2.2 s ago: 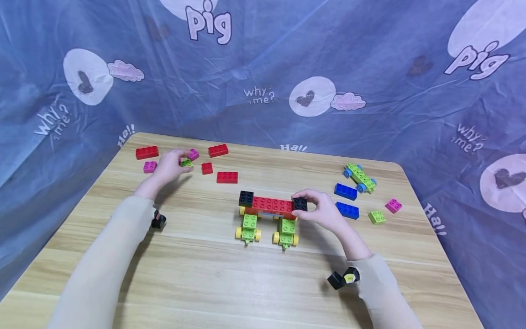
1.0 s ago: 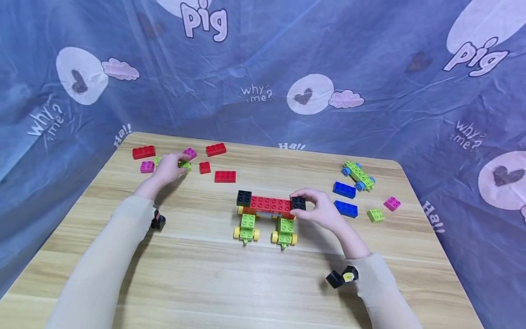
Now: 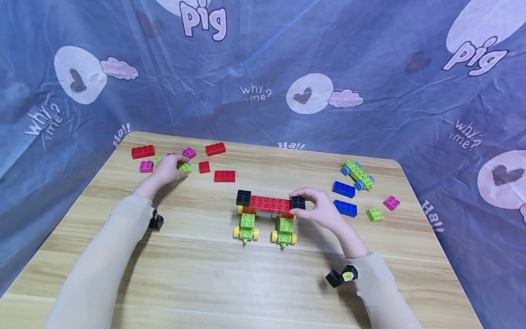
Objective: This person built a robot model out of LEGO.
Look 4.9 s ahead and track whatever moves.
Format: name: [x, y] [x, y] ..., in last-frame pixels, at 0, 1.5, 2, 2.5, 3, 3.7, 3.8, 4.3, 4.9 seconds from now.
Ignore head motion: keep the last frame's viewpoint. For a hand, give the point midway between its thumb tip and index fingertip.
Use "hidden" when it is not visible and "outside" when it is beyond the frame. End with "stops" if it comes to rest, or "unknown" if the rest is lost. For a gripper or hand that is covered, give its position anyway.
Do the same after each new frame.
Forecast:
lime green square brick: [184, 167] [205, 158] [226, 162] [249, 177] [262, 189] [267, 192] stops
left hand: [190, 167] [212, 156] [234, 161] [259, 176] [271, 187] [272, 190] [271, 190] [268, 193] [268, 197]

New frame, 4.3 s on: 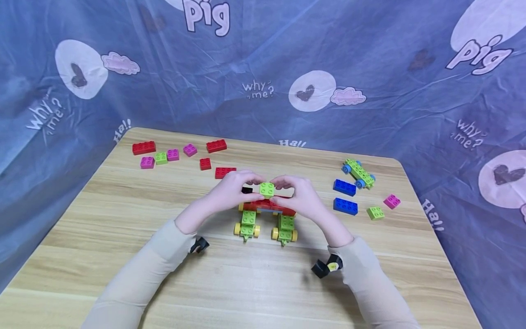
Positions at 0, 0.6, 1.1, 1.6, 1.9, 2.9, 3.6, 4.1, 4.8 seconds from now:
right hand: [275, 192] [273, 196] [274, 197] [273, 198] [274, 198] [273, 199] [274, 197] [295, 188] [355, 181]

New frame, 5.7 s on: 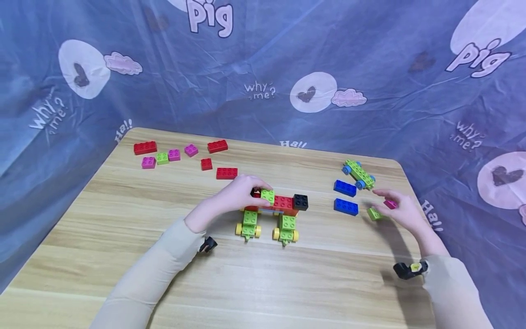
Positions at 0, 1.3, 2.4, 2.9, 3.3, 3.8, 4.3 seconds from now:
lime green square brick: [376, 213] [375, 212] [347, 178] [316, 175] [296, 184] [284, 195] [283, 197]
right hand: [382, 200] [380, 215] [352, 177] [320, 175] [297, 184] [285, 196] [283, 199]

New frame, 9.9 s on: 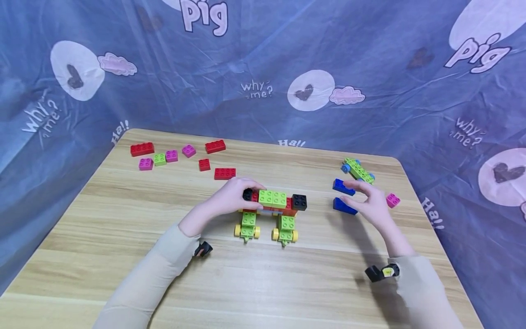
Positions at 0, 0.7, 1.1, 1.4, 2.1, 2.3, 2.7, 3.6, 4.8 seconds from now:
blue rectangular brick: [344, 206] [344, 206] [346, 206] [345, 205] [345, 205] [345, 205] [339, 196] [305, 178] [278, 192]
right hand: [350, 191] [356, 202] [353, 205] [352, 206] [351, 206] [351, 206] [346, 196] [311, 179] [282, 194]

